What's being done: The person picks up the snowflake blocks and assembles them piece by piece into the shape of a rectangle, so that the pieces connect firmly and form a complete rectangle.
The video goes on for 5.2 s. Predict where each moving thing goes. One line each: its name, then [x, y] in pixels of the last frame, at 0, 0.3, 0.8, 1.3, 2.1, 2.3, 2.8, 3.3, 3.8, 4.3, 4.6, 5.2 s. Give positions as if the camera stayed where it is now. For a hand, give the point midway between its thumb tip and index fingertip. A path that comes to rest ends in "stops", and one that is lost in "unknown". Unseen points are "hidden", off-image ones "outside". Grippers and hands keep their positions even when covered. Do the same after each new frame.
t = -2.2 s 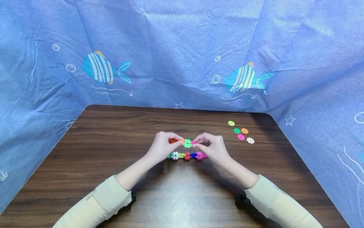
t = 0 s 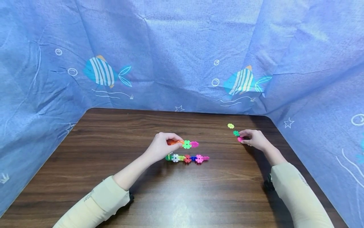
pink snowflake block: [241, 139] [240, 139] [239, 137] [234, 132] [219, 131] [213, 134] [204, 140] [201, 142] [200, 143] [198, 144] stops
right hand: [241, 139] [241, 139] [239, 137] [233, 133] [218, 129] [213, 132] [204, 138] [201, 140] [200, 142] stops

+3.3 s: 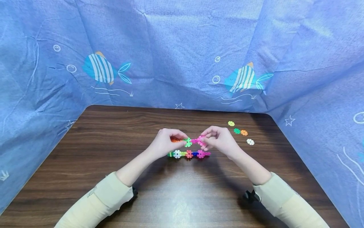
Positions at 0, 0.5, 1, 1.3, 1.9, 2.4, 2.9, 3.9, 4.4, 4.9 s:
magenta snowflake block: [195, 141] [193, 142] [192, 142] [192, 144] [191, 144] [191, 143] [192, 143] [193, 143] [189, 142] [187, 139]
pink snowflake block: [201, 141] [200, 141] [199, 142] [198, 143] [197, 144] [197, 143] [197, 144] [198, 144] [195, 143] [193, 139]
left hand: [187, 142] [190, 144] [190, 144] [189, 145] [189, 145] [189, 144] [192, 145] [194, 146] [190, 145] [187, 142]
right hand: [202, 138] [200, 140] [200, 141] [199, 142] [198, 142] [198, 141] [199, 142] [198, 143] [209, 139] [236, 133]

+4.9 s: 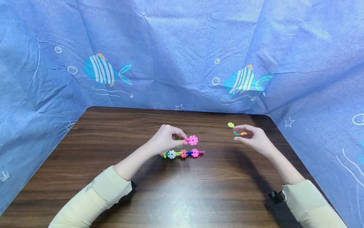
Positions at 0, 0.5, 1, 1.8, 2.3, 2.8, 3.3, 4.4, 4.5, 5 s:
pink snowflake block: [193, 140] [192, 143] [192, 143] [191, 141] [191, 141] [193, 141] [193, 141] [194, 142] [195, 142] [188, 134]
white snowflake block: [250, 143] [250, 143] [249, 142] [245, 137] [231, 128] [212, 132] [202, 139] [201, 140] [201, 139] [193, 129]
left hand: [187, 143] [187, 145] [187, 144] [187, 141] [187, 141] [189, 141] [191, 140] [193, 142] [193, 142] [186, 135]
right hand: [235, 134] [249, 138] [251, 142] [246, 137] [230, 129] [212, 133] [202, 140] [201, 142] [201, 142] [218, 134]

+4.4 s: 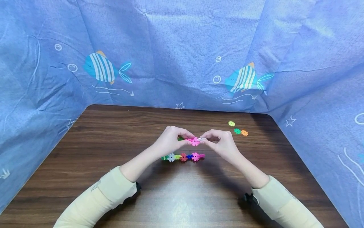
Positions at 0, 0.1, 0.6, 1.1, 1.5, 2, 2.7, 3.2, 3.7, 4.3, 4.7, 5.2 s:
multicolored snowflake block assembly: [180, 153] [180, 154] [175, 152] [173, 151] [170, 156] [168, 160] [174, 164] [181, 160] [187, 158] [192, 158] stops
magenta snowflake block: [190, 140] [190, 140] [185, 133] [179, 132] [173, 138] [171, 144] [169, 146] [173, 143] [178, 143] [184, 143] [185, 144] [187, 144]
pink snowflake block: [195, 141] [195, 141] [189, 133] [183, 130] [177, 135] [175, 141] [173, 141] [174, 137] [179, 137] [185, 137] stops
white snowflake block: [202, 139] [202, 138] [194, 128] [187, 125] [181, 131] [180, 138] [177, 136] [177, 132] [180, 131] [186, 130] stops
green snowflake block: [237, 131] [237, 131] [237, 131] [237, 131] [237, 131] [236, 133] [235, 130] [227, 124] [212, 124] [197, 131] [193, 132] [193, 132]
left hand: [194, 141] [194, 141] [186, 134] [180, 131] [175, 133] [172, 137] [172, 137] [174, 135] [177, 134] [183, 134] stops
right hand: [202, 141] [202, 141] [219, 133] [233, 131] [237, 132] [237, 133] [236, 130] [229, 125] [214, 125] [199, 131] [195, 133] [194, 133]

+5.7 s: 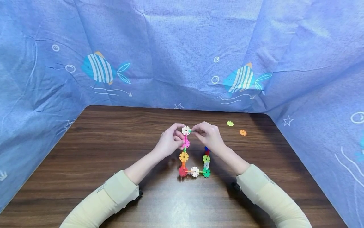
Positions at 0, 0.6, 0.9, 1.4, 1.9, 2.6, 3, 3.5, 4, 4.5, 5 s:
magenta snowflake block: [186, 144] [183, 144] [182, 144] [179, 144] stops
pink snowflake block: [186, 137] [183, 139] [181, 138] [178, 138] [178, 138] [179, 138] [178, 138] hidden hidden hidden hidden
white snowflake block: [186, 130] [183, 131] [181, 131] [178, 131] stops
green snowflake block: [191, 131] [190, 132] [189, 132] [185, 131] [185, 132] [185, 131] [185, 131] [184, 131] [183, 130] [184, 129] [186, 130]
yellow snowflake block: [230, 124] [230, 124] [230, 124] [230, 124] [230, 124] [229, 127] [229, 126] [223, 121] [214, 119] [204, 121] [194, 129]
right hand: [193, 133] [210, 127] [222, 126] [229, 126] [230, 125] [230, 126] [230, 127] [224, 121] [216, 117] [205, 121] [195, 128]

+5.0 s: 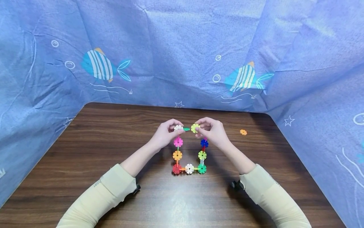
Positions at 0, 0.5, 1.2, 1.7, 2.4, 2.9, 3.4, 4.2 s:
yellow snowflake block: [195, 128] [193, 130] [194, 132] [193, 133] [193, 131] [189, 131] stops
right hand: [196, 127] [193, 129] [194, 132] [193, 132] [197, 130] [218, 128] [239, 126] [245, 132]

